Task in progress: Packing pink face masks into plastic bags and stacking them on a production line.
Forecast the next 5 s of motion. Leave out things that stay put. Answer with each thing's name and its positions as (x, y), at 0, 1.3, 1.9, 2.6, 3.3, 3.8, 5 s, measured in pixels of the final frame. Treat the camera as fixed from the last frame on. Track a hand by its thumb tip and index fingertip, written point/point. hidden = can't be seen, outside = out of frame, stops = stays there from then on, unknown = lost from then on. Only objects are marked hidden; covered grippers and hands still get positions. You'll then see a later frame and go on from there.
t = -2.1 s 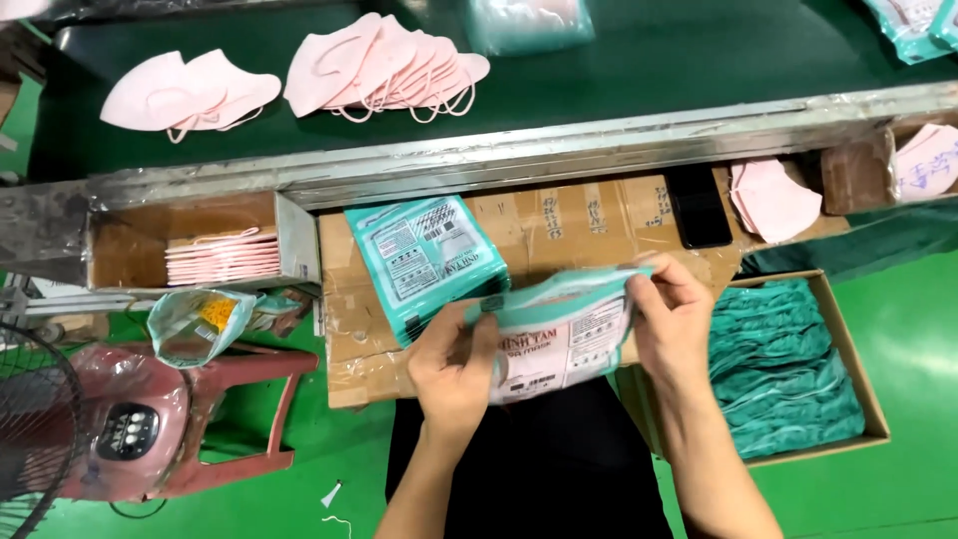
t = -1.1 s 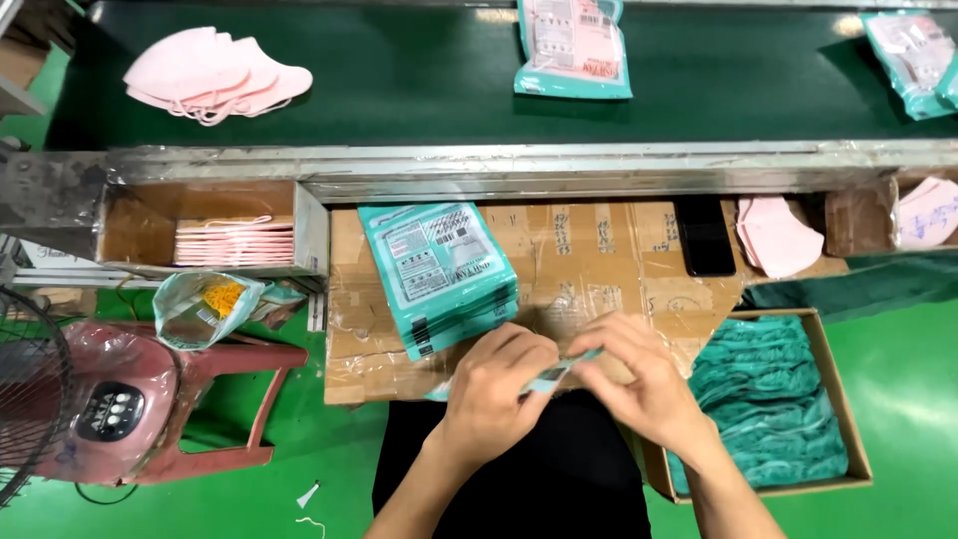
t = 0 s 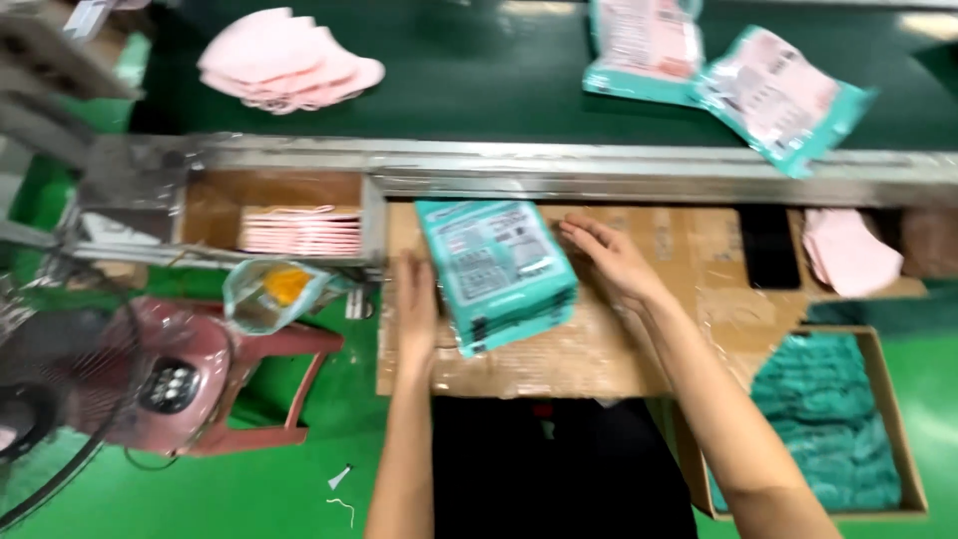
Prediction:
stack of empty teal bags: (495, 269) (515, 291) (555, 275) (539, 257) stops
bunch of pink masks: (287, 63) (287, 63) (287, 63) (476, 65) (704, 283) (642, 320) (553, 311)
left hand: (423, 269)/(407, 250) (439, 276)/(455, 245) (450, 258)/(470, 245) (533, 136)/(502, 55) (674, 326)/(657, 232) (636, 345)/(613, 265) (519, 277)/(519, 271)
right hand: (578, 232)/(565, 220) (568, 243)/(537, 241) (579, 224)/(552, 213) (597, 238)/(567, 227) (692, 300)/(699, 274) (628, 338)/(670, 272) (569, 289)/(567, 275)

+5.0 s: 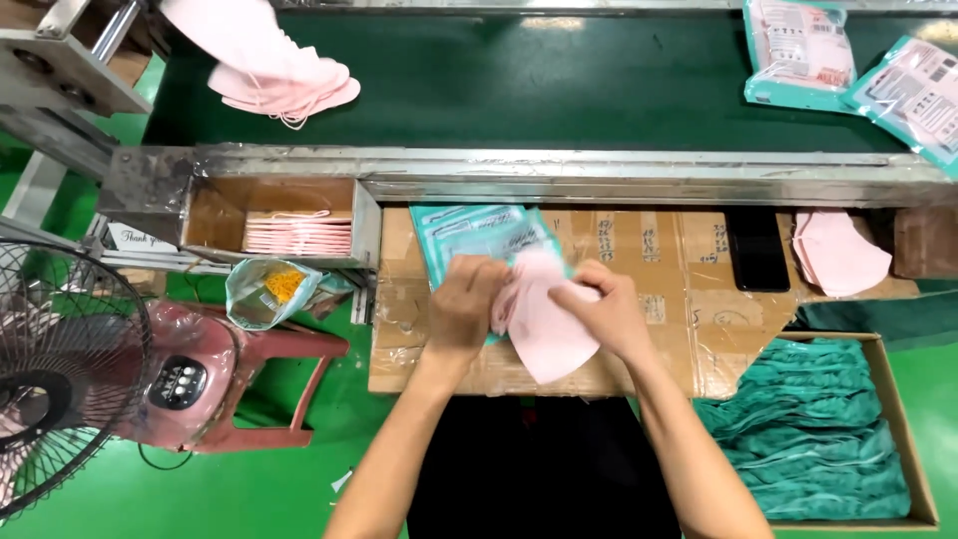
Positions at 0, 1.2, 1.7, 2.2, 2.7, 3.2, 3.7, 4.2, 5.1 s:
bunch of pink masks: (545, 316) hidden (586, 358) (577, 371) hidden hidden hidden hidden hidden
teal mask bag: (491, 247) (566, 297) (599, 341) (583, 340) (752, 111) stops
bunch of pink masks: (284, 82) (284, 82) (284, 82) (284, 82) (441, 74) (726, 295) (649, 321) (638, 312) (531, 307)
left hand: (502, 280)/(501, 274) (569, 311)/(568, 268) (531, 306)/(530, 298) (567, 327)/(564, 316) (494, 121)/(479, 53) (675, 323)/(694, 273) (635, 360)/(611, 276) (623, 343)/(599, 273) (515, 294)/(520, 275)
right hand: (554, 292)/(553, 278) (605, 325)/(619, 299) (662, 289)/(660, 287) (610, 323)/(610, 317) (662, 221)/(695, 175) (683, 304)/(703, 272) (632, 348)/(695, 275) (645, 348)/(674, 295) (556, 286)/(548, 271)

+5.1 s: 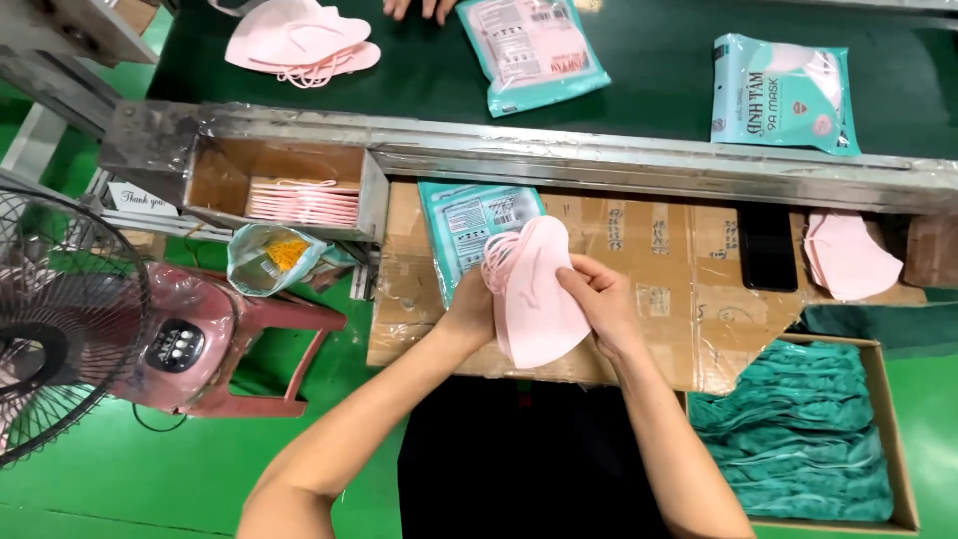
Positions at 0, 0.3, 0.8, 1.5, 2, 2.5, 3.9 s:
stack of empty teal bags: (472, 232) (472, 232) (472, 232) (472, 232) (472, 232) (472, 232) (475, 254)
bunch of pink masks: (536, 292) (550, 298) (593, 292) (590, 237) (618, 301) (619, 342) hidden
teal mask bag: (482, 225) (483, 235) (568, 201) (578, 237) (603, 307) (604, 337) (602, 111)
left hand: (520, 279)/(526, 260) (505, 276)/(508, 269) (531, 285)/(511, 270) (610, 372)/(610, 361) (564, 308)/(569, 287) (563, 313)/(566, 301) (418, 234)/(411, 220)
right hand: (561, 273)/(554, 258) (571, 277)/(571, 268) (606, 277)/(618, 275) (621, 297)/(610, 294) (658, 302)/(674, 276) (661, 307)/(660, 301) (554, 223)/(548, 208)

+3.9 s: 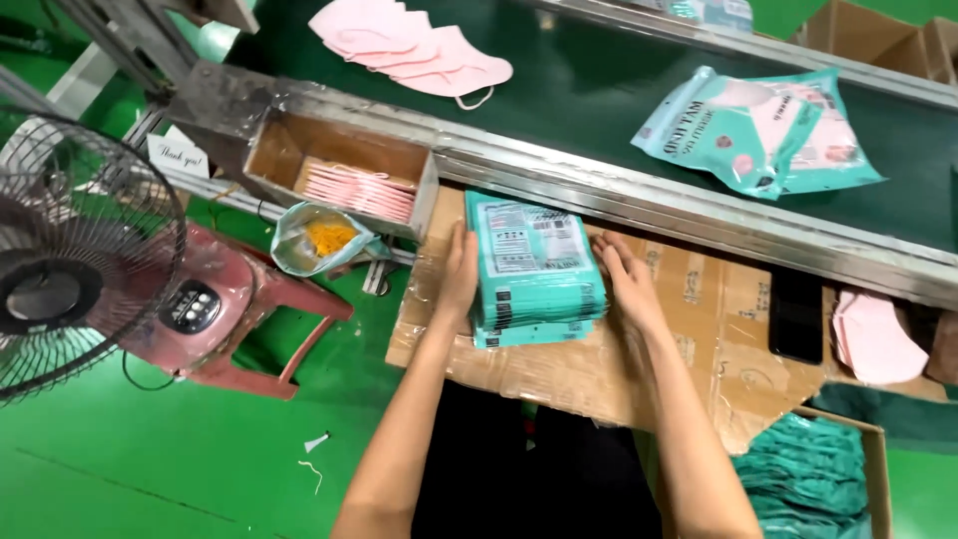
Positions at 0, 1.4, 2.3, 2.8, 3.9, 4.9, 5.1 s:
bunch of pink masks: (412, 48) (412, 48) (412, 48) (412, 48) (412, 48) (732, 332) (720, 347)
left hand: (469, 235)/(461, 219) (480, 241)/(475, 226) (486, 231)/(480, 216) (461, 256)/(471, 238) (496, 245)/(499, 219) (690, 386)/(680, 280) (682, 389)/(672, 288)
right hand: (606, 249)/(600, 233) (613, 249)/(586, 240) (623, 257)/(606, 238) (677, 253)/(634, 236) (678, 274)/(628, 250) (697, 370)/(732, 321) (687, 371)/(747, 315)

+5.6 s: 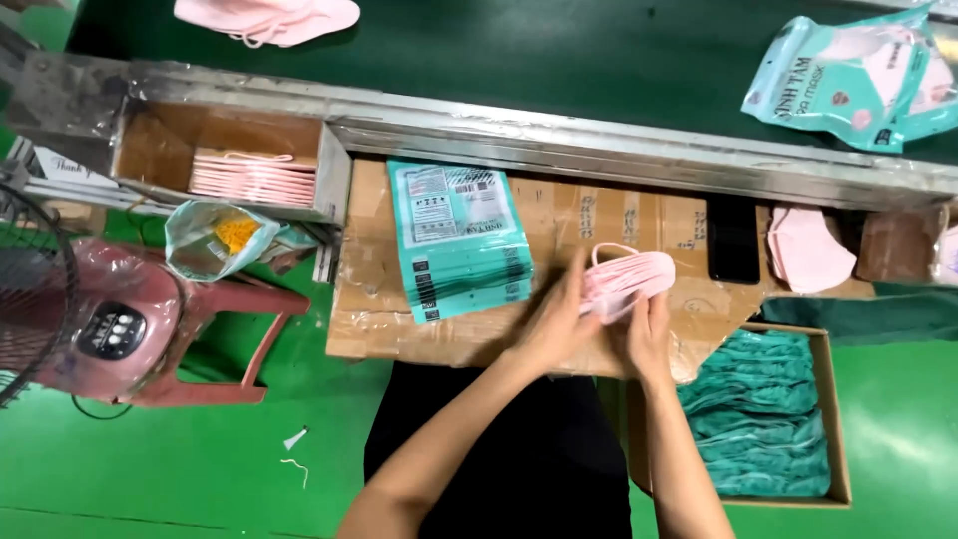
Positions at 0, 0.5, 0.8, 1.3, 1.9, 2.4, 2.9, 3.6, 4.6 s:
bunch of pink masks: (626, 281) (537, 263) (530, 270) (543, 289) (547, 217) (568, 316) (560, 337) (576, 318) hidden
teal mask bag: (457, 214) (445, 210) (460, 216) (495, 197) (550, 212) (581, 297) (571, 326) (589, 301) (796, 77)
bunch of pink masks: (269, 18) (269, 18) (269, 18) (269, 18) (269, 18) (269, 18) (269, 18) (269, 18) (699, 243)
left hand: (596, 315)/(577, 252) (464, 245)/(468, 245) (477, 240)/(475, 240) (496, 268)/(494, 251) (589, 357)/(588, 344) (521, 274)/(523, 264) (523, 287)/(525, 278) (571, 274)/(559, 257) (662, 256)/(693, 226)
right hand: (641, 295)/(643, 273) (567, 246)/(562, 228) (540, 252)/(539, 246) (562, 263)/(580, 243) (588, 275)/(581, 266) (650, 270)/(662, 247) (627, 282)/(628, 282) (610, 279)/(610, 257) (673, 252)/(697, 214)

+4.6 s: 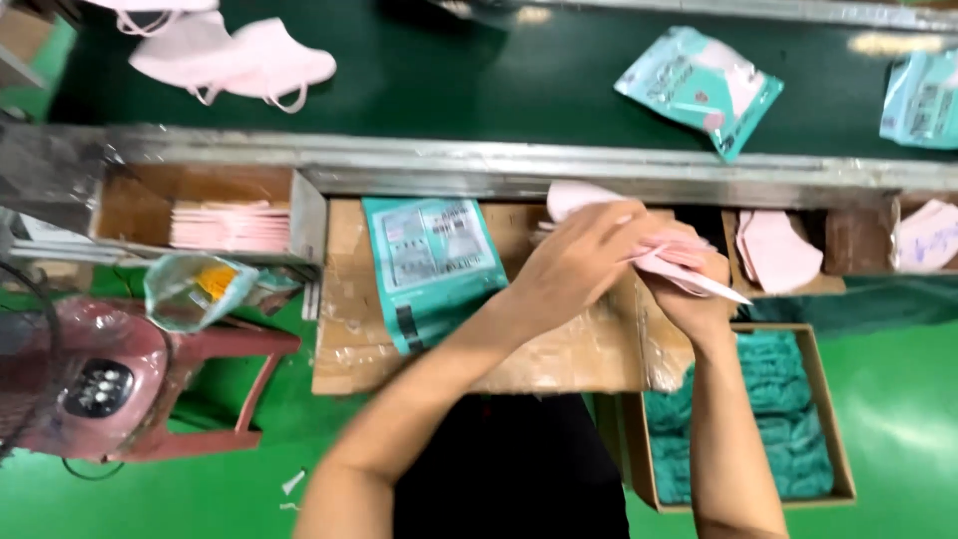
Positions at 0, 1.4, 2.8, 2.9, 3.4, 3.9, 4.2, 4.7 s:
bunch of pink masks: (659, 252) (597, 295) (517, 277) (494, 261) (511, 296) (540, 360) (540, 371) (511, 362)
teal mask bag: (431, 252) (431, 252) (474, 225) (438, 215) (498, 294) (543, 341) (538, 353) (503, 352)
left hand: (621, 269)/(646, 237) (529, 319)/(536, 294) (490, 296)/(482, 279) (477, 288)/(469, 277) (511, 329)/(507, 285) (488, 319)/(478, 310) (482, 320)/(476, 313) (484, 338)/(480, 331)
right hand: (634, 263)/(651, 225) (625, 305)/(630, 280) (538, 286)/(545, 262) (530, 302)/(522, 283) (556, 321)/(565, 297) (612, 293)/(611, 287) (596, 301)/(593, 304) (545, 347)/(550, 337)

